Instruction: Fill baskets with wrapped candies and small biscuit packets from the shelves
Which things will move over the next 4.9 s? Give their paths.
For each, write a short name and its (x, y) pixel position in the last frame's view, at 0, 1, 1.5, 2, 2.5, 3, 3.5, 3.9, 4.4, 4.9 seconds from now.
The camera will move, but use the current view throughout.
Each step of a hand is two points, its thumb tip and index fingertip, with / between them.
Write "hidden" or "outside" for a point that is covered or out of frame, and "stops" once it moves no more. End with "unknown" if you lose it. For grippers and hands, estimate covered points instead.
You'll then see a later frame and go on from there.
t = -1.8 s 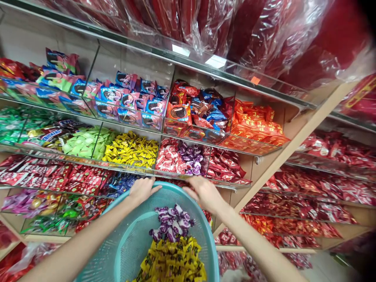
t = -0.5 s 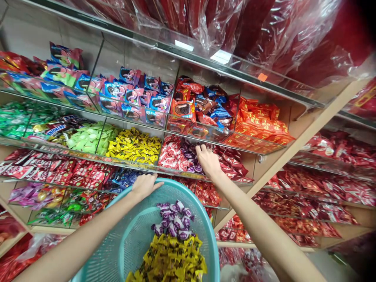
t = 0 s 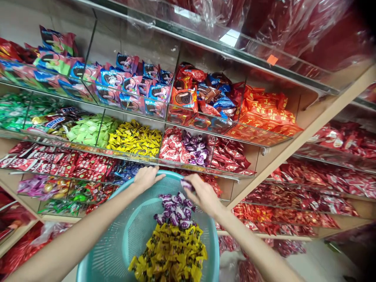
teal plastic basket: (150, 232) (160, 213) (160, 218) (152, 228) (152, 230) (152, 229) (157, 216) (159, 211) (156, 215) (153, 232)
handful of purple candies: hidden hidden (196, 154) (189, 177) (180, 206) hidden hidden hidden hidden hidden
handful of red-and-white candies: hidden hidden hidden hidden hidden hidden hidden hidden (171, 142) (183, 153)
right hand: (189, 188)/(185, 180) (197, 165)/(196, 153) (198, 161)/(196, 155) (191, 184)/(187, 177) (184, 223)/(179, 215) (192, 208)/(189, 203) (190, 184)/(189, 185) (172, 153)/(173, 135) (172, 149)/(168, 138) (179, 159)/(179, 146)

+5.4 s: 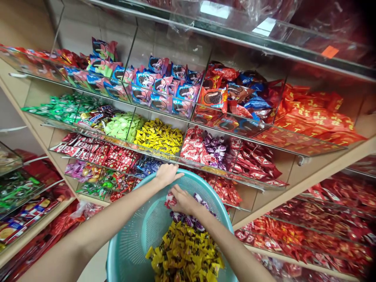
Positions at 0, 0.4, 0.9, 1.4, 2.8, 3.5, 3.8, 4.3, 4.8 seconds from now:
teal plastic basket: (172, 231) (172, 226) (176, 205) (174, 198) (172, 232) (171, 230) (171, 220) (174, 211) (177, 204)
handful of red-and-white candies: hidden hidden hidden (191, 136) (173, 193) hidden hidden hidden hidden
right hand: (173, 207)/(169, 196) (170, 213)/(167, 197) (199, 147)/(198, 150) (187, 132)/(185, 127) (176, 194)/(177, 186) (162, 205)/(161, 202) (159, 208)/(157, 205) (159, 211)/(160, 198) (209, 157)/(207, 151)

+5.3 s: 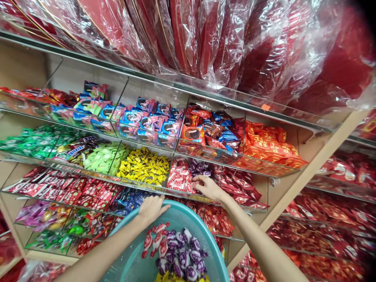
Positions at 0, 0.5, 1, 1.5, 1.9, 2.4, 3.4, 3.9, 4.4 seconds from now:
teal plastic basket: (163, 247) (163, 251) (157, 268) (157, 273) (156, 271) (158, 264) outside (155, 279) (161, 250)
handful of red-and-white candies: hidden (194, 185) (195, 184) (164, 233) (160, 233) hidden hidden hidden hidden
left hand: (170, 204)/(162, 199) (170, 205)/(162, 200) (172, 206)/(163, 200) (171, 205)/(163, 201) (171, 205)/(163, 200) (170, 204)/(162, 203) (181, 216)/(171, 212) (182, 218)/(174, 213) (183, 214)/(175, 210)
right hand: (194, 185)/(192, 182) (189, 187)/(192, 184) (192, 188)/(194, 182) (162, 240)/(162, 231) (159, 237)/(159, 222) (160, 229)/(156, 216) unknown

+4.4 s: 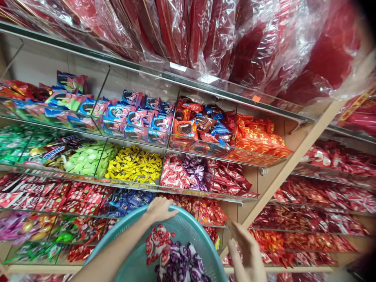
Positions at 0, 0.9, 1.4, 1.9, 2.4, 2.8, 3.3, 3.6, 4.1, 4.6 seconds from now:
teal plastic basket: (157, 249) (161, 231) (158, 236) (154, 281) outside (156, 268) (162, 239) (161, 236) (161, 242) outside
handful of red-and-white candies: hidden (181, 172) (183, 171) (190, 199) (166, 243) hidden hidden hidden hidden hidden
handful of red-and-white candies: hidden hidden hidden hidden hidden hidden hidden (188, 178) (187, 180) (187, 198)

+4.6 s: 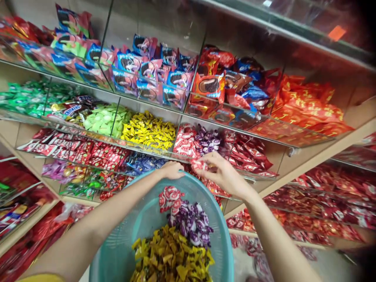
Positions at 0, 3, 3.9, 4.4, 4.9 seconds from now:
teal plastic basket: (162, 232) (170, 213) (163, 217) (162, 236) (161, 237)
left hand: (185, 174)/(183, 175) (186, 188)/(177, 185) (182, 182)/(174, 178) stops
right hand: (199, 169)/(197, 163) (253, 210)/(248, 198) (179, 143)/(184, 142) (175, 145)/(186, 143) (185, 139)/(192, 137)

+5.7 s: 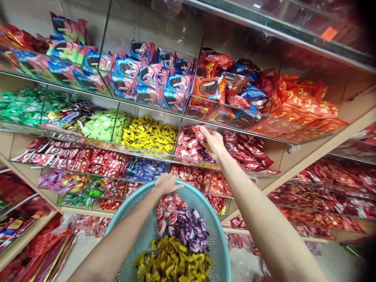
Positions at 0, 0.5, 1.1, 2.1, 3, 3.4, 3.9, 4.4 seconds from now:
teal plastic basket: (167, 237) (166, 252) (166, 253) (166, 253) (165, 255) (165, 254) stops
handful of red-and-white candies: (200, 136) (208, 173) (177, 204) hidden hidden hidden hidden hidden
right hand: (200, 127)/(201, 130) (216, 165)/(211, 163) (181, 196)/(180, 198) (183, 191)/(187, 185) (156, 237)/(158, 226) (160, 235)/(159, 229) (185, 198)/(187, 189) (171, 227)/(172, 221)

